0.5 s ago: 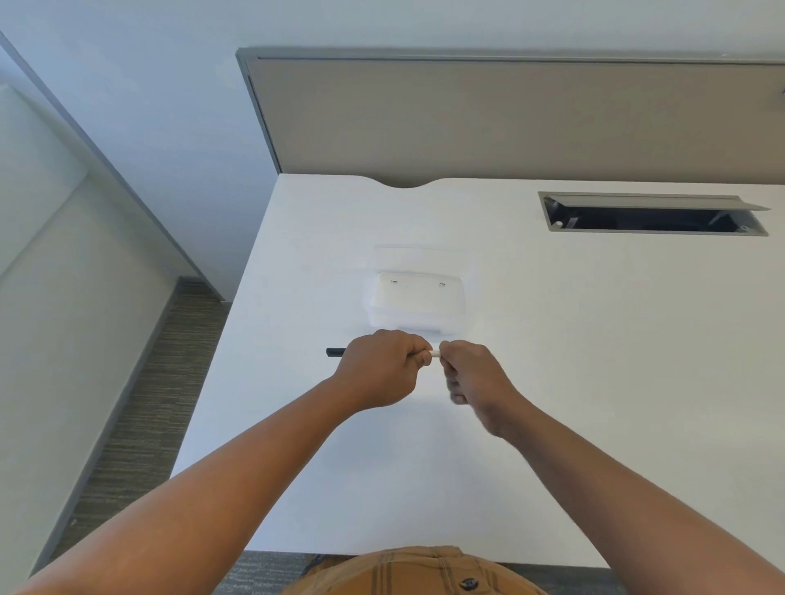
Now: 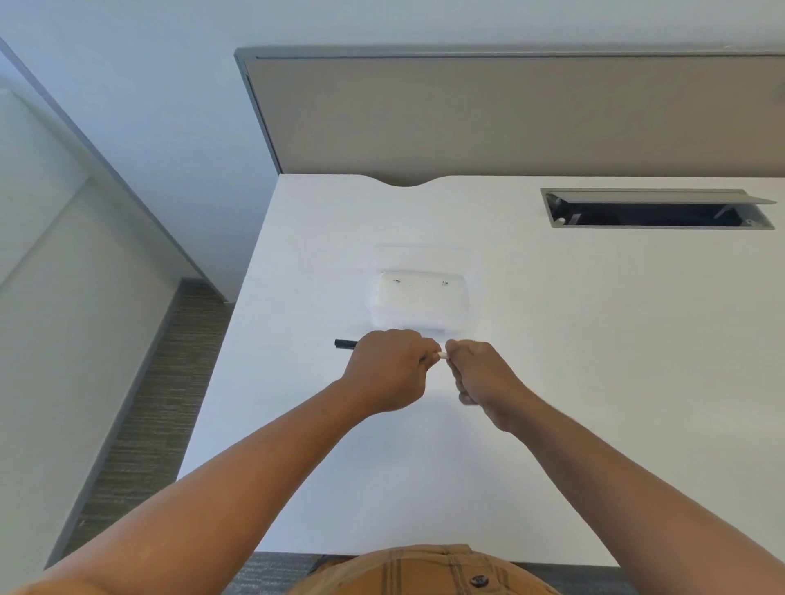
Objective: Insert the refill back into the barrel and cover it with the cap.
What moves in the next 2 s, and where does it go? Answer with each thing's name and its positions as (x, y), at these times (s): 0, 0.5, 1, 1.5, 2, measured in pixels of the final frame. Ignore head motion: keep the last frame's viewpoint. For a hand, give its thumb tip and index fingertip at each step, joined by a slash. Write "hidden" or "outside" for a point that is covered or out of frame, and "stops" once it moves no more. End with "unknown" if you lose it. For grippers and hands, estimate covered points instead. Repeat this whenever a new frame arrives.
white pen with black cap: (402, 351) (419, 349) (417, 354) (417, 374) (421, 375)
left hand: (431, 352)/(418, 372) (417, 346)/(411, 357) (371, 353)/(382, 351) (372, 379)/(384, 374) (374, 376)/(387, 371)
right hand: (451, 347)/(458, 370) (456, 333)/(459, 366) (471, 355)/(468, 363) (465, 379)/(463, 380) (463, 383)/(459, 381)

